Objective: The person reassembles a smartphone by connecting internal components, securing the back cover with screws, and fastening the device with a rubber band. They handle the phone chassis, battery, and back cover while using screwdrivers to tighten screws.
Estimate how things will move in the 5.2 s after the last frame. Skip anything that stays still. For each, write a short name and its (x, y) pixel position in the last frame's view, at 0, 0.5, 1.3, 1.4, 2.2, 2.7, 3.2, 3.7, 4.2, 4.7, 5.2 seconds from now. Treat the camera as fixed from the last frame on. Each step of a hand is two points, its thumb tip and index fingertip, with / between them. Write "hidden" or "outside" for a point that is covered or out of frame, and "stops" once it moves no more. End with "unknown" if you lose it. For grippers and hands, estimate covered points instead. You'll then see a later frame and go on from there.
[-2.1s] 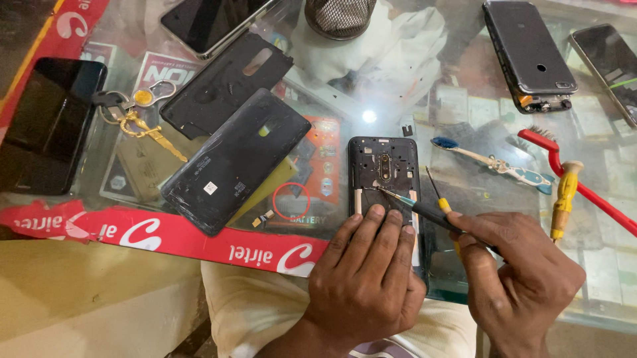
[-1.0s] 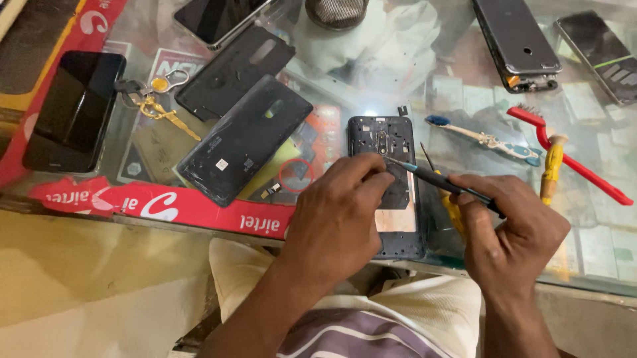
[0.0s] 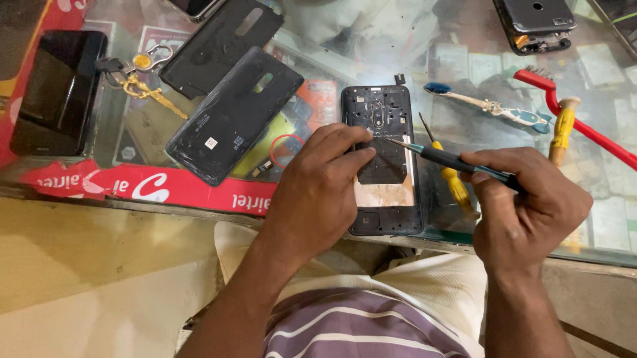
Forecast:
black and teal precision screwdriver: (453, 162) (453, 156) (431, 157) stops
right hand: (491, 173)/(477, 154) (486, 171)/(475, 152) (465, 174)/(455, 156) (465, 174)/(454, 154) (462, 176)/(449, 156) (461, 177)/(444, 153) (460, 176)/(443, 153) (460, 175)/(446, 152) (459, 174)/(446, 153) (460, 175)/(446, 153) (467, 180)/(456, 158)

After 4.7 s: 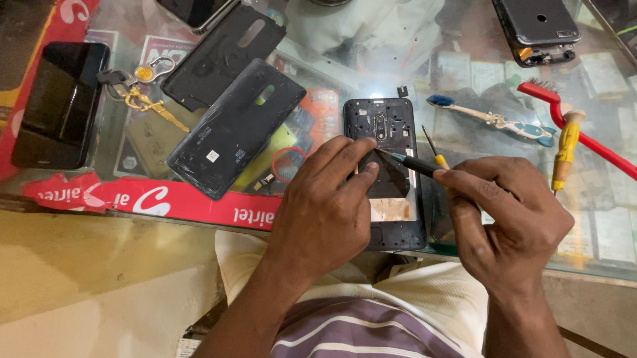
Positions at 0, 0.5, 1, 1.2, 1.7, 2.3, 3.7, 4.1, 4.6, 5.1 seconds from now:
black and teal precision screwdriver: (431, 170) (434, 172) (507, 171) (491, 171) (457, 133) stops
yellow screwdriver with cream cap: (446, 173) (446, 173) (446, 173) (446, 173) (484, 170) (438, 162) (367, 94) (385, 101) (392, 118) (409, 115)
left hand: (359, 191)/(373, 165) (361, 192)/(372, 164) (359, 191)/(371, 167) (360, 191)/(372, 166) (372, 188)/(375, 164) (390, 194)/(379, 168) stops
right hand: (462, 191)/(448, 169) (469, 195)/(458, 174) (525, 192)/(525, 178) (501, 186)/(502, 179) (482, 171)/(501, 152) (451, 162)/(471, 145) (382, 106)/(387, 56) (389, 113)/(421, 45) (387, 135)/(420, 65) (394, 126)/(449, 46)

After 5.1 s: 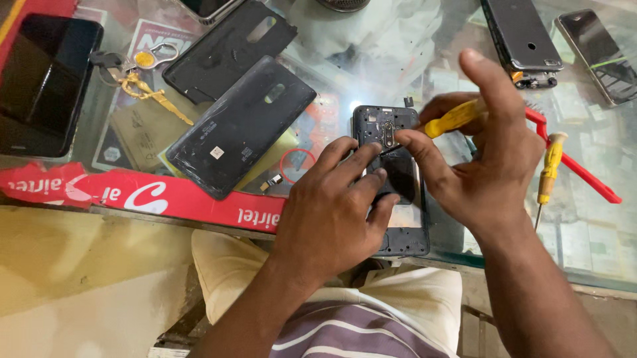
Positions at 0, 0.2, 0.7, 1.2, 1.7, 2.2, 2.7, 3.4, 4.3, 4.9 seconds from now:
yellow screwdriver with cream cap: (441, 123) (446, 118) (417, 130) (433, 114) (439, 126) (437, 119) (449, 116) (436, 125) (426, 129) (437, 121)
right hand: (403, 134)/(472, 61) (410, 130)/(479, 74) (399, 148)/(430, 82) (396, 135)/(446, 75) (397, 146)/(459, 87) (401, 141)/(455, 77) (412, 132)/(473, 80) (399, 140)/(448, 79) (397, 144)/(448, 82) (394, 134)/(458, 73)

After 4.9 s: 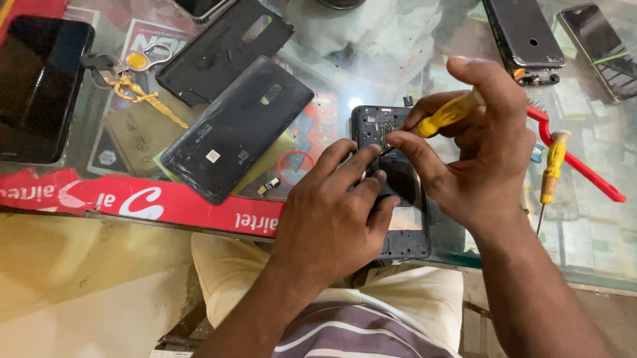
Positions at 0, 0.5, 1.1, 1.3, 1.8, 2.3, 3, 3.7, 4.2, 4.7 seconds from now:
yellow screwdriver with cream cap: (438, 120) (440, 117) (424, 124) (424, 122) (429, 127) (444, 119) (419, 130) (513, 135) (448, 143) (448, 143)
yellow screwdriver with worn orange neck: (551, 172) (551, 172) (551, 172) (551, 172) (551, 172) (551, 172) (551, 172) (551, 172) (551, 172) (454, 116)
right hand: (393, 135)/(459, 72) (395, 131)/(466, 69) (382, 147)/(426, 69) (395, 144)/(428, 75) (396, 147)/(445, 85) (394, 137)/(466, 78) (400, 149)/(424, 93) (473, 137)/(518, 122) (541, 180)/(585, 154) (439, 135)/(519, 75)

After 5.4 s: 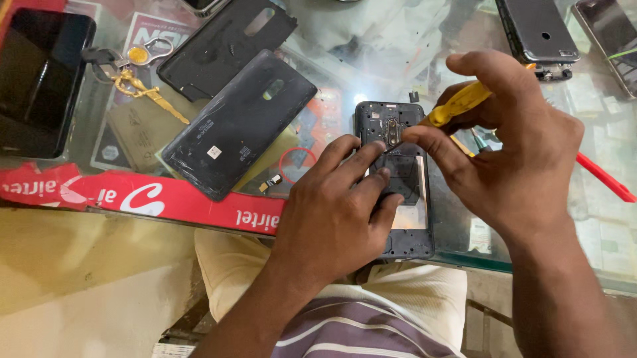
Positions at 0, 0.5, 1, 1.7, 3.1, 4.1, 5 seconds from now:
yellow screwdriver with worn orange neck: (450, 109) (446, 112) (439, 118) (440, 122) (437, 132) (449, 122) (498, 109)
right hand: (409, 126)/(456, 49) (409, 134)/(459, 63) (406, 138)/(444, 72) (404, 145)/(445, 82) (412, 150)/(453, 94) (408, 147)/(470, 67) (467, 110)/(538, 82)

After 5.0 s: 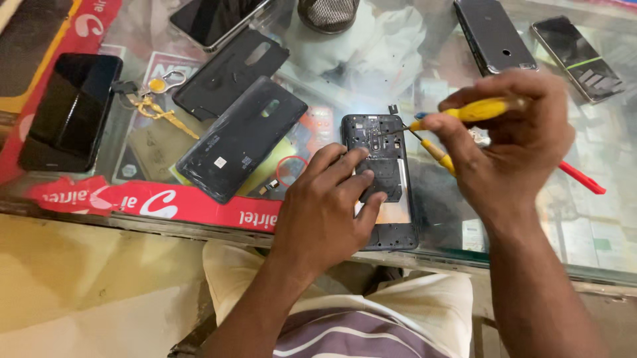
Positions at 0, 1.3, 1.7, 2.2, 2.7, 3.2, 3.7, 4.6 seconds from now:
yellow screwdriver with worn orange neck: (459, 114) (426, 176) (426, 176) (426, 176) (426, 176) (426, 176) hidden hidden
phone back cover, blue outside and black inside: (242, 139) (248, 123) (253, 92) (373, 176) (378, 187) (378, 189) (383, 173) (401, 167)
black smartphone chassis with battery: (379, 182) (379, 182) (379, 182) (379, 182) (380, 188) (380, 190) (384, 174) (400, 169)
left hand: (379, 196)/(370, 174) (266, 158)/(244, 151) (241, 127)/(233, 126) (353, 168)/(335, 171) (376, 143)/(356, 124) (379, 148)/(393, 112) (372, 149)/(367, 76) (381, 170)/(371, 125)
right hand: (434, 117)/(487, 90) (422, 207)/(426, 193) (424, 208)/(431, 191) (388, 254)/(390, 214) (397, 254)/(391, 231) (406, 266)/(413, 220) (384, 190)/(395, 135) (417, 169)/(401, 150)

